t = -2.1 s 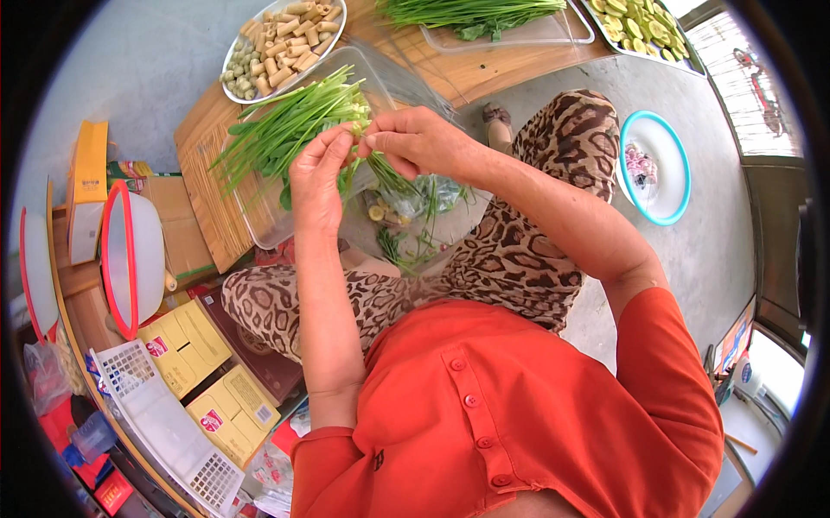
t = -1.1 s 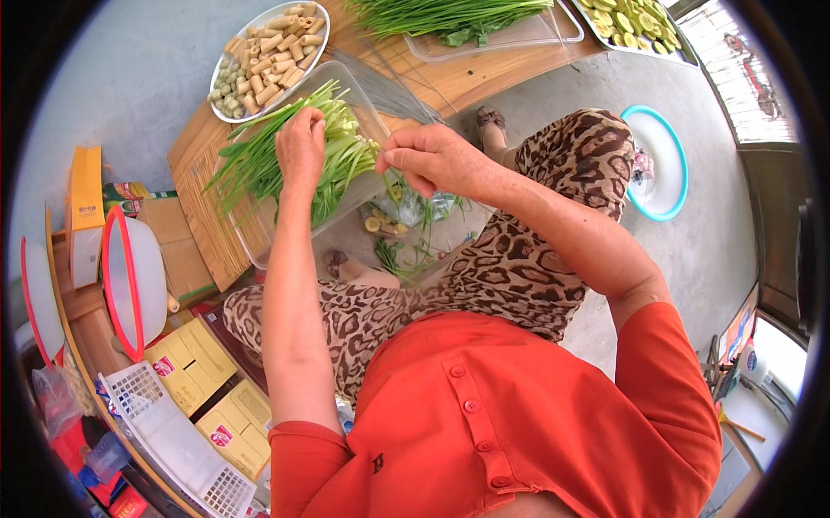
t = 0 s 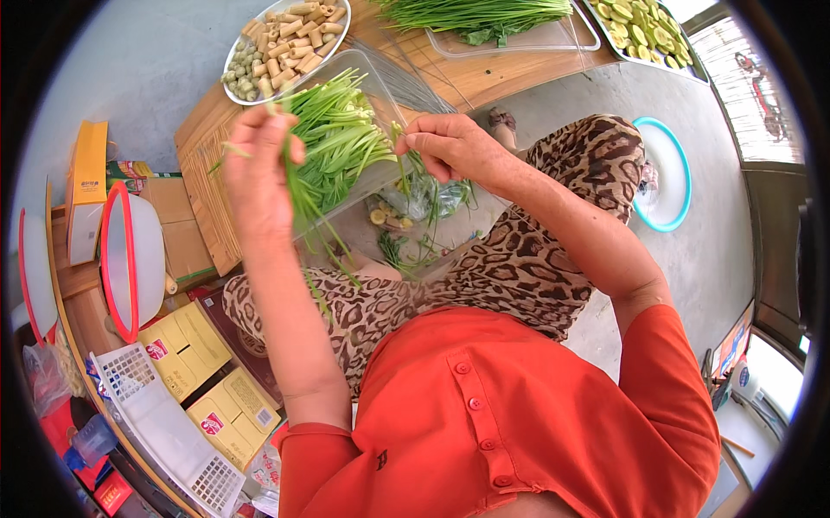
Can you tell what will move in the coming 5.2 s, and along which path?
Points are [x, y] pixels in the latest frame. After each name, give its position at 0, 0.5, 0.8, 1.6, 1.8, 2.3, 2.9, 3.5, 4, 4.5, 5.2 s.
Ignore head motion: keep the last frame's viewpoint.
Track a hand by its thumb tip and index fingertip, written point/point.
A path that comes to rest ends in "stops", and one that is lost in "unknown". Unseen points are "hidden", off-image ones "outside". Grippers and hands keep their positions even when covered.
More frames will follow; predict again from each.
small bunch of green chives: [296, 181] [346, 188] [350, 187] [353, 187] [358, 187] [367, 189] [364, 191] hidden hidden hidden hidden
left hand: [279, 117]/[275, 109] [340, 127]/[339, 124] [344, 128]/[343, 123] [346, 130]/[347, 126] [356, 132]/[358, 130] [360, 130]/[369, 120] [357, 129]/[367, 121] [376, 137]/[380, 130] [324, 136]/[338, 127] [350, 128]/[351, 121] [348, 130]/[352, 123]

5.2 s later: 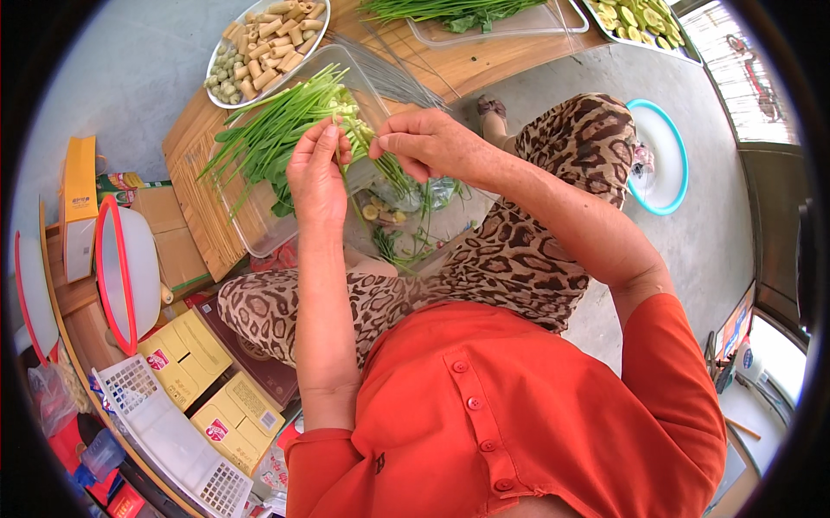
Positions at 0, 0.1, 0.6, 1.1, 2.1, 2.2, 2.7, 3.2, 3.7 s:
metal skewer threaded with chives: [377, 157] [378, 157] [376, 159] [377, 159] [356, 157] [365, 154] [386, 157] stops
left hand: [330, 127]/[334, 119] [330, 128]/[335, 120] [330, 134]/[330, 125] [331, 138]/[332, 127] [342, 142]/[356, 140] [355, 143]/[368, 144] [306, 99]/[313, 97] [321, 81]/[317, 79] [326, 83]/[322, 72]
right hand: [386, 143]/[383, 161] [386, 144]/[383, 162] [384, 149]/[382, 167] [382, 149]/[378, 167] [387, 149]/[385, 167] [388, 150]/[386, 166] [397, 155]/[397, 171] stops

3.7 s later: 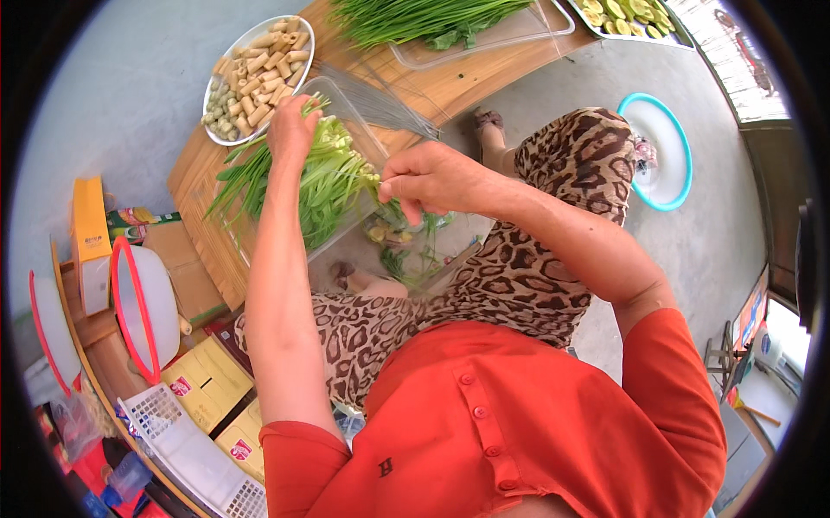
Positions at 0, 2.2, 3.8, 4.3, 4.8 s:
small bunch of green chives: [263, 145] [327, 221] [340, 227] stops
left hand: [318, 113]/[313, 102] [310, 173]/[319, 164] stops

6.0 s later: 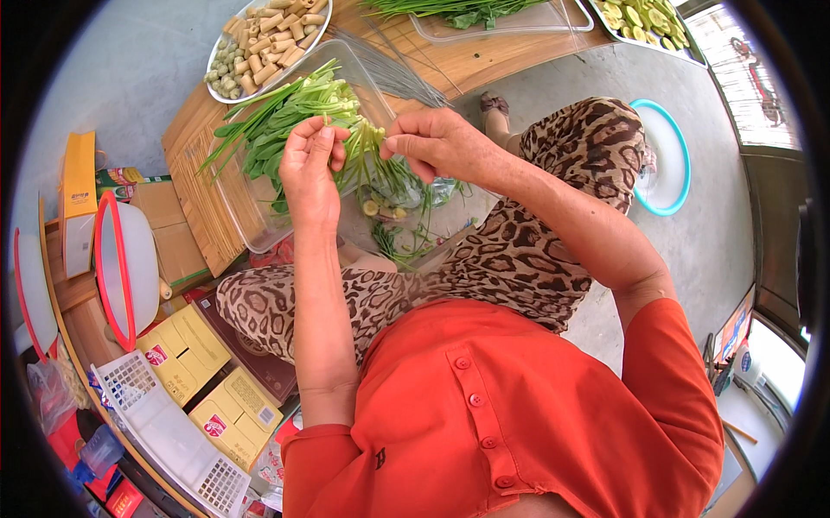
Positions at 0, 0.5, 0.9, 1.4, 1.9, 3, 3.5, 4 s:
metal skewer threaded with chives: [376, 153] [376, 155] [375, 156] [375, 157] [372, 156] [393, 175] [411, 156] [397, 181]
left hand: [327, 127]/[329, 118] [324, 127]/[326, 120] [324, 128]/[326, 120] [326, 130]/[328, 121] [340, 136]/[343, 128] [397, 190]/[406, 168] [313, 119]/[318, 109] [322, 85]/[310, 85]
right hand: [393, 145]/[394, 162] [391, 149]/[393, 165] [392, 150]/[393, 166] [392, 151]/[393, 167] [392, 150]/[393, 166] [416, 164]/[419, 180] [433, 153]/[434, 164] [424, 175]/[429, 183]

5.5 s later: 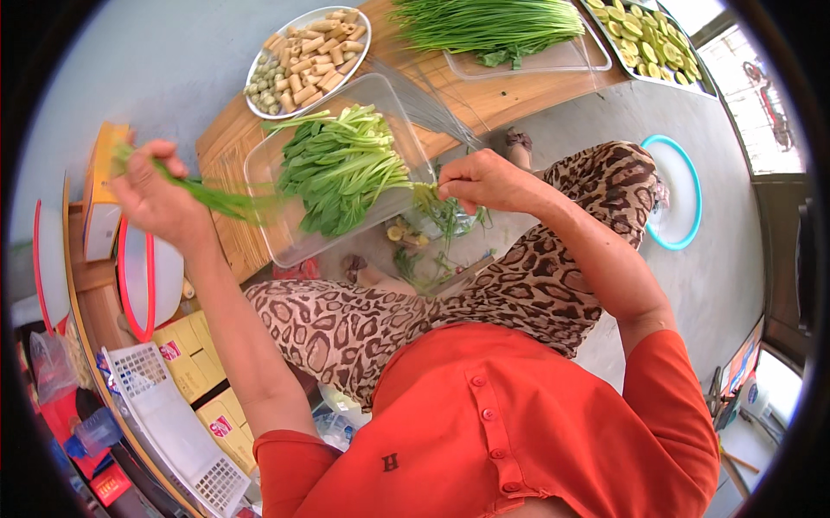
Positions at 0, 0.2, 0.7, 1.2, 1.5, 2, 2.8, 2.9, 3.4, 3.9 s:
metal skewer threaded with chives: [429, 198] [426, 190] [403, 195] stops
handful of long green chives: [201, 192] [234, 227] [358, 245] [364, 241] [369, 246] [374, 247] [374, 240] [374, 240] [375, 244] [386, 251]
left hand: [141, 152]/[158, 141] [166, 183]/[190, 173] [323, 184]/[335, 181] [335, 182]/[346, 183] [337, 184]/[344, 185] [341, 183]/[347, 181] [336, 180]/[346, 177] [336, 180]/[346, 177] [343, 180]/[352, 177] [368, 181]/[379, 179]
right hand: [446, 191]/[448, 199] [442, 180]/[441, 192] [422, 188]/[421, 205] [421, 192]/[422, 207] [418, 197]/[419, 211] [419, 197]/[423, 212] [421, 198]/[424, 211] stops

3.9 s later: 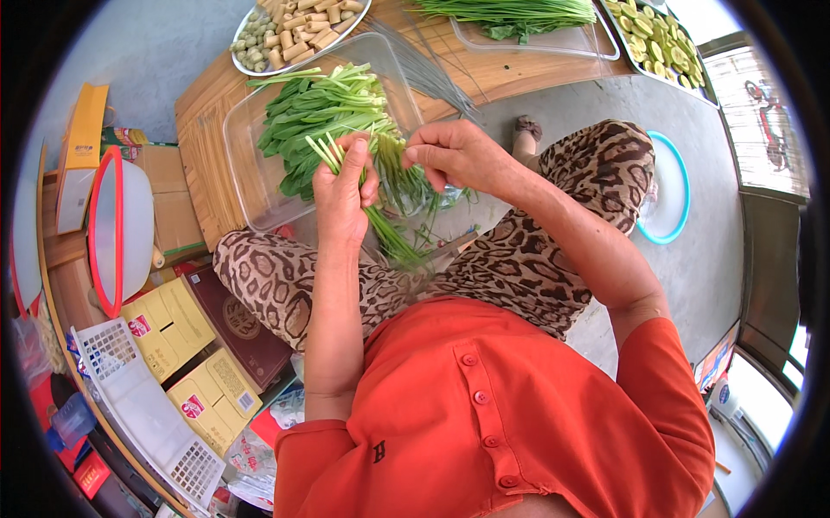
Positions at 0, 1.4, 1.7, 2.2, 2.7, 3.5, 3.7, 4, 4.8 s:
handful of long green chives: [372, 212] [357, 195] [357, 195] [357, 196] [359, 199] [351, 205] [352, 211] [357, 205] [360, 205]
left hand: [357, 138]/[368, 138] [332, 143]/[335, 133] [329, 142]/[331, 137] [330, 143]/[332, 137] [339, 144]/[340, 140] [315, 147]/[330, 138] [315, 147]/[331, 142] [328, 143]/[342, 136] [331, 140]/[346, 131]

